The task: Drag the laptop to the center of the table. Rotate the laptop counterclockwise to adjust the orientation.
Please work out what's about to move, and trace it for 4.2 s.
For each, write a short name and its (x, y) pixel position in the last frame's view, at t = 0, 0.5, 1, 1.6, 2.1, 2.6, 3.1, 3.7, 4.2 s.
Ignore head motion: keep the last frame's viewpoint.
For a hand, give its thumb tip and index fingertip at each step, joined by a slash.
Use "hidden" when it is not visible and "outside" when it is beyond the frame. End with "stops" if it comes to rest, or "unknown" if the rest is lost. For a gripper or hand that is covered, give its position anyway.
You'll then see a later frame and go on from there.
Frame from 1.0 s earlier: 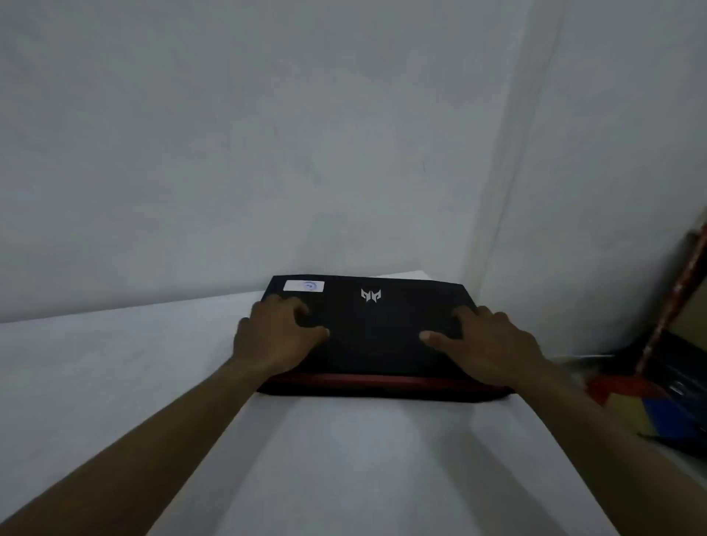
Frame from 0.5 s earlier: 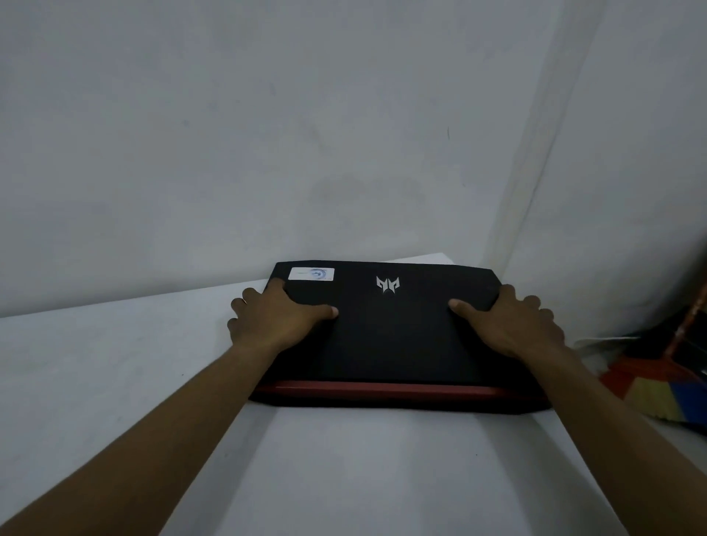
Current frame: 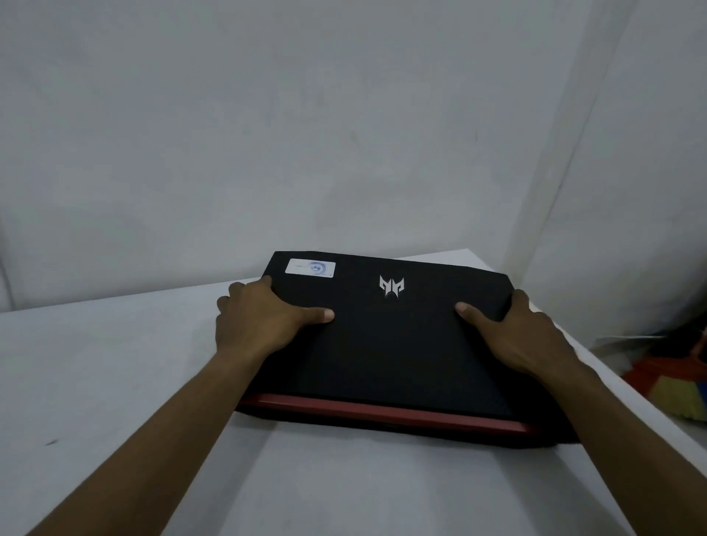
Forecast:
black laptop with red hinge: (391, 334) (268, 456) outside outside outside (120, 526) outside outside (138, 509)
left hand: (335, 308)/(282, 287) (163, 445)/(122, 410) outside outside outside outside outside (14, 507)/outside (75, 449)/(77, 384)
right hand: (457, 298)/(507, 296) (354, 402)/(426, 368) (231, 493)/(333, 425) (246, 446)/(310, 396) (293, 421)/(326, 400) (279, 442)/(348, 456) outside (209, 506)/(238, 430) outside/(249, 436)

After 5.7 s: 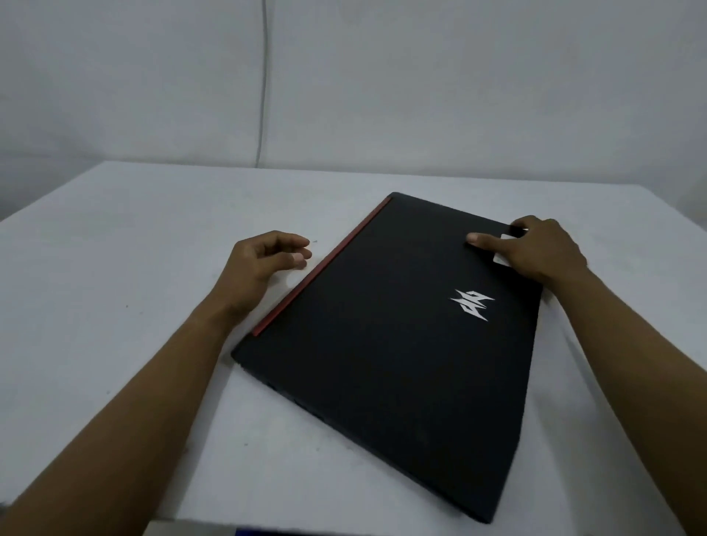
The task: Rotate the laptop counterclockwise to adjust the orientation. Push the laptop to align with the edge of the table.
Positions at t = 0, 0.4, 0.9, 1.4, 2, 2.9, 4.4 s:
black laptop with red hinge: (415, 313) (426, 329) (409, 308) (386, 296) (388, 298) (381, 358) (387, 371)
left hand: (298, 259)/(308, 247) (293, 330)/(287, 303) (314, 286)/(296, 265) (287, 253)/(266, 240) (301, 300)/(253, 248) (271, 350)/(251, 276) (341, 291)/(302, 270)
right hand: (468, 231)/(507, 229) (501, 255)/(551, 257) (495, 265)/(550, 271) (484, 256)/(527, 271) (471, 237)/(515, 262) (492, 305)/(553, 351) (503, 269)/(504, 287)

